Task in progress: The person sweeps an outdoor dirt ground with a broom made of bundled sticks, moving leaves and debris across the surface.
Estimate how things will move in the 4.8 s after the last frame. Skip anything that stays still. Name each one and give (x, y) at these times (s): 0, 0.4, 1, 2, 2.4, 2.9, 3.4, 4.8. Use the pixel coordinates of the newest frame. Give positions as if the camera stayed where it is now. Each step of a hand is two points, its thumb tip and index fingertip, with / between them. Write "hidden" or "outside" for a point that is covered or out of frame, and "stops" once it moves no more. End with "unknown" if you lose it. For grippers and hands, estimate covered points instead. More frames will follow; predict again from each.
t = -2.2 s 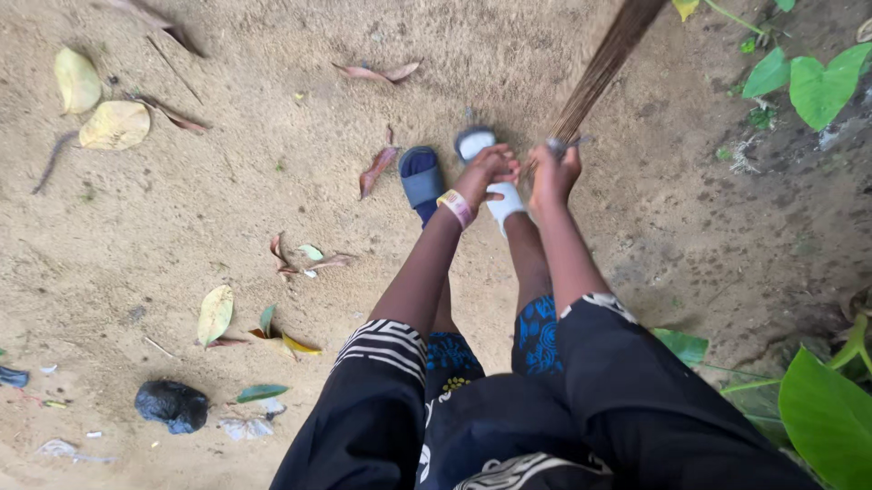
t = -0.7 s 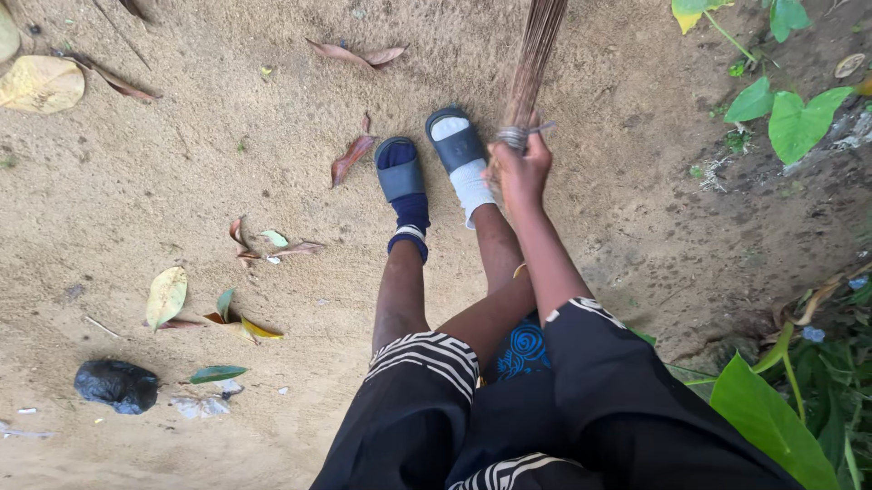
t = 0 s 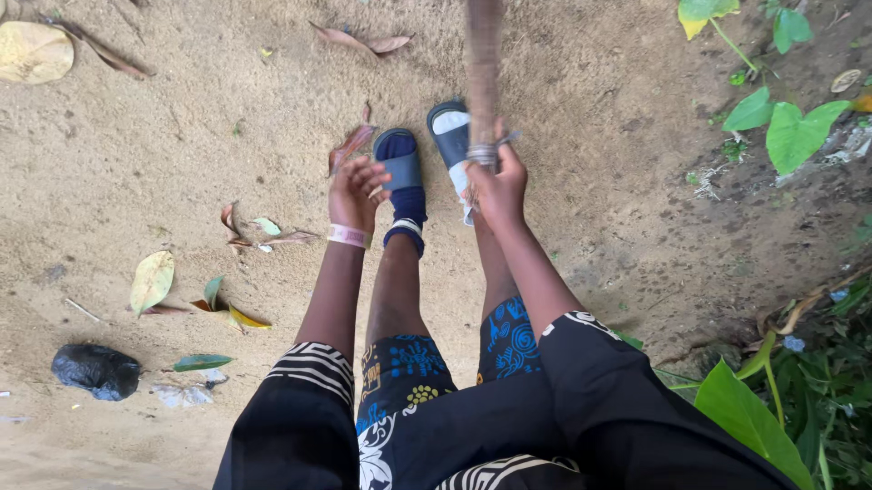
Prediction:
stick broom: (482, 82) (337, 94) (512, 88) (451, 73) (553, 83) (252, 160) (369, 161) (324, 104)
left hand: (360, 166)/(371, 164) (394, 163)/(386, 156) (429, 163)/(436, 159) (477, 155)/(474, 149) (511, 200)/(514, 209) (351, 272)/(350, 254) (368, 267)/(383, 267) (392, 259)/(400, 252)
right hand: (459, 170)/(473, 134) (401, 210)/(404, 168) (478, 173)/(492, 163) (491, 162)/(500, 134) (490, 227)/(506, 197) (344, 296)/(342, 243) (365, 284)/(375, 255) (372, 268)/(375, 252)

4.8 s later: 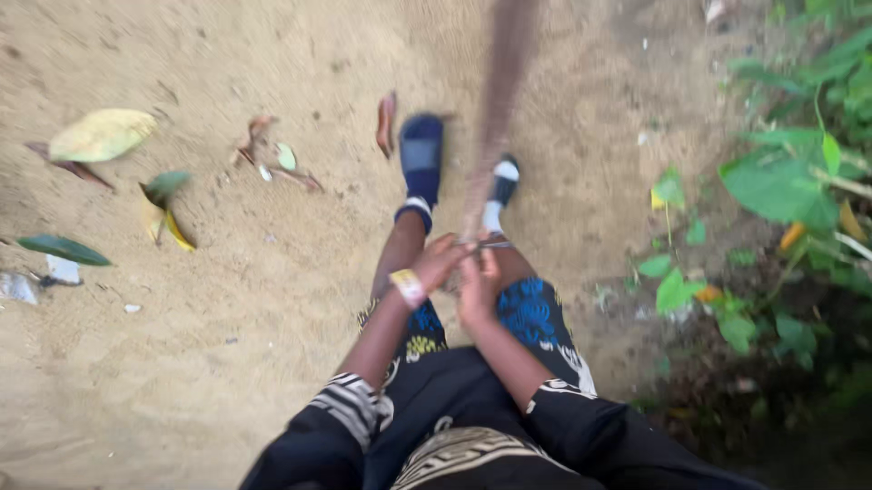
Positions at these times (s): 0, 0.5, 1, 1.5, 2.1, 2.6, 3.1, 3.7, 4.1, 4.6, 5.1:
stick broom: (496, 120) (368, 118) (472, 285) (605, 372) (512, 389) (460, 302) (521, 221) (716, 35) outside outside outside
left hand: (462, 252)/(466, 249) (351, 221)/(372, 243) (502, 354)/(520, 360) (602, 410)/(603, 415) (595, 428)/(589, 425) (515, 334)/(516, 338) (559, 272)/(555, 285) (706, 118)/(700, 156) (731, 8)/(724, 70) outside outside
right hand: (464, 251)/(465, 240) (366, 231)/(370, 218) (531, 384)/(522, 372) (608, 434)/(594, 414) (571, 450)/(552, 422) (508, 378)/(490, 365) (554, 306)/(532, 298) (717, 176)/(675, 178) (717, 79)/(668, 100) outside outside

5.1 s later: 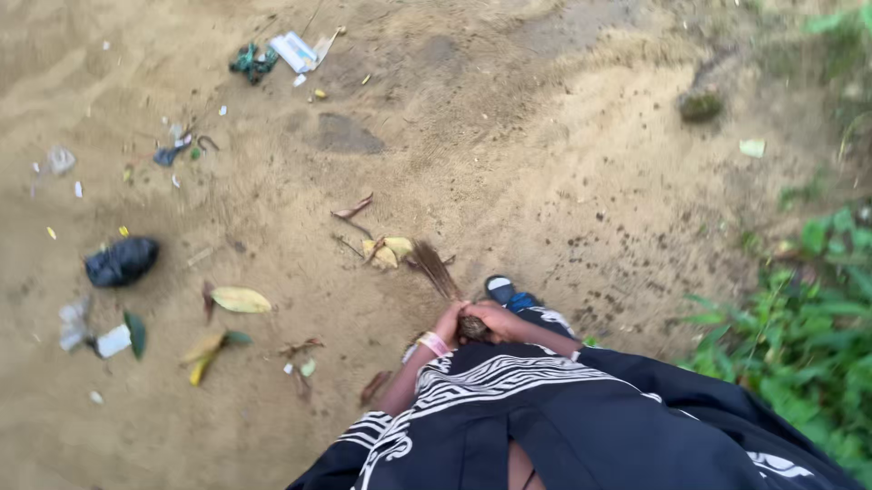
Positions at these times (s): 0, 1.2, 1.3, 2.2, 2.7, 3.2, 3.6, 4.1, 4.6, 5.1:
stick broom: (443, 283) (454, 301) (447, 296) (449, 336) (446, 353) (460, 327) (463, 328) (453, 336) (446, 341) (435, 356)
left hand: (467, 297)/(477, 310) (480, 295)/(495, 302) (480, 296)/(491, 311) (470, 326)/(487, 327) (488, 309)/(499, 314) (506, 293)/(508, 305) (495, 313)/(509, 307) (474, 321)/(488, 312) (474, 326)/(487, 319) (446, 339)/(452, 329)
right hand: (465, 305)/(463, 317) (493, 306)/(492, 311) (495, 307)/(494, 312) (487, 333)/(492, 343) (495, 311)/(497, 321) (507, 299)/(513, 306) (504, 315)/(511, 327) (484, 319)/(493, 330) (476, 330)/(484, 338) (460, 336)/(466, 335)

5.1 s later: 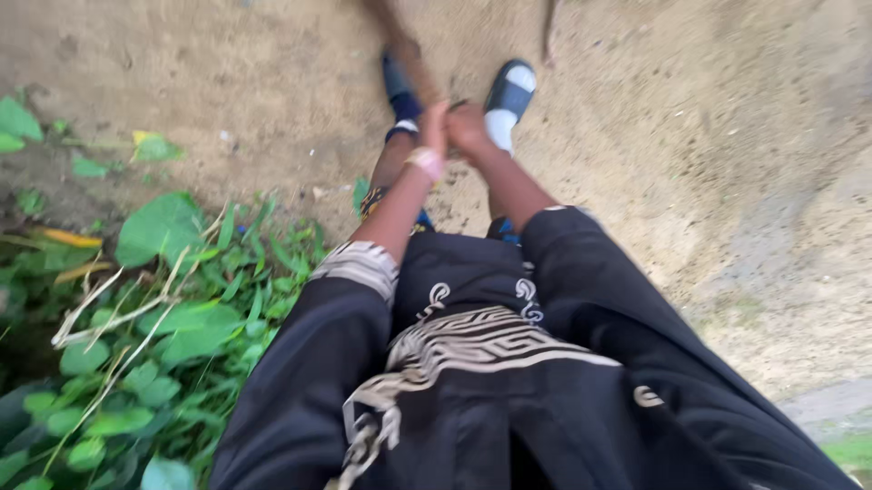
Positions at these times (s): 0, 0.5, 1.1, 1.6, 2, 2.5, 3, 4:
stick broom: (411, 65) (415, 76) (526, 84) (378, 26) (541, 76) (558, 85) (649, 69) outside
left hand: (442, 96)/(454, 100) (430, 160)/(434, 156) (506, 172)/(512, 177) (411, 77)/(418, 76) (499, 152)/(497, 160) (532, 161)/(540, 172) (570, 151)/(574, 158) (484, 58)/(488, 75)
right hand: (444, 116)/(445, 124) (439, 167)/(440, 153) (504, 171)/(515, 153) (412, 89)/(411, 72) (503, 164)/(503, 154) (553, 176)/(549, 171) (604, 164)/(619, 148) (501, 71)/(509, 49)

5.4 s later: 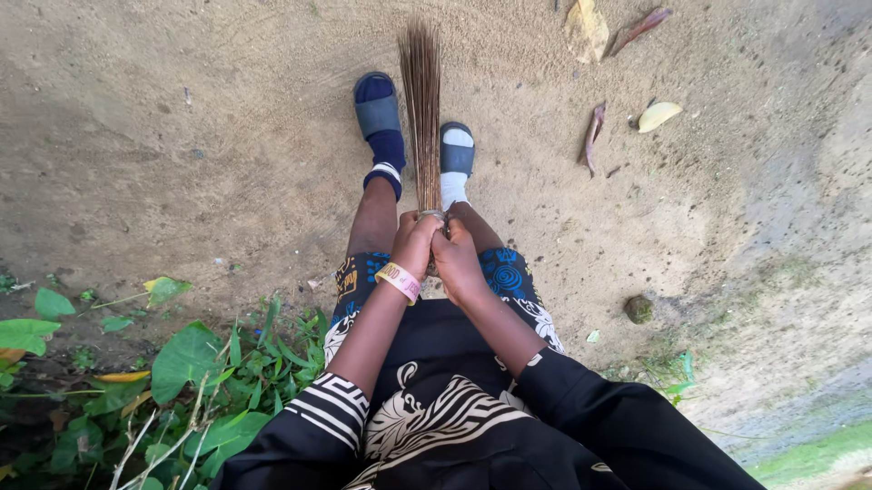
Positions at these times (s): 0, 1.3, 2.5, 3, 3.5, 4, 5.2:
stick broom: (425, 133) (272, 29) outside outside outside outside outside
left hand: (434, 218)/(431, 217) (337, 127)/(341, 125) (409, 91)/(419, 75) (206, 51)/(217, 36) (357, 82)/(367, 88) (207, 34)/(205, 30) outside
right hand: (430, 227)/(426, 222) (328, 139)/(322, 120) (391, 89)/(408, 78) (180, 53)/(179, 11) (328, 80)/(334, 69) (192, 25)/outside outside

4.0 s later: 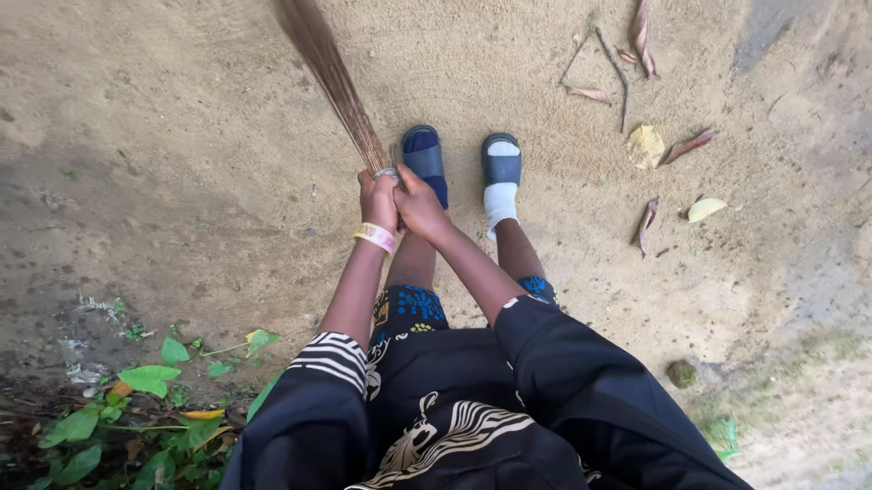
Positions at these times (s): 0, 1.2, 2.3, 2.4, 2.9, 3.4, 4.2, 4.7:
stick broom: (347, 98) (484, 45) (527, 4) (584, 36) (392, 5) (603, 71) outside outside
left hand: (392, 182)/(386, 175) (511, 149)/(507, 154) (516, 115)/(513, 120) (538, 125)/(546, 122) (445, 114)/(424, 90) (551, 157)/(544, 144) (448, 9)/outside (395, 10)/outside
right hand: (395, 185)/(399, 158) (508, 158)/(501, 140) (516, 116)/(520, 106) (530, 141)/(538, 129) (455, 108)/(458, 79) (541, 149)/(548, 140) (440, 7)/outside (387, 41)/(400, 16)

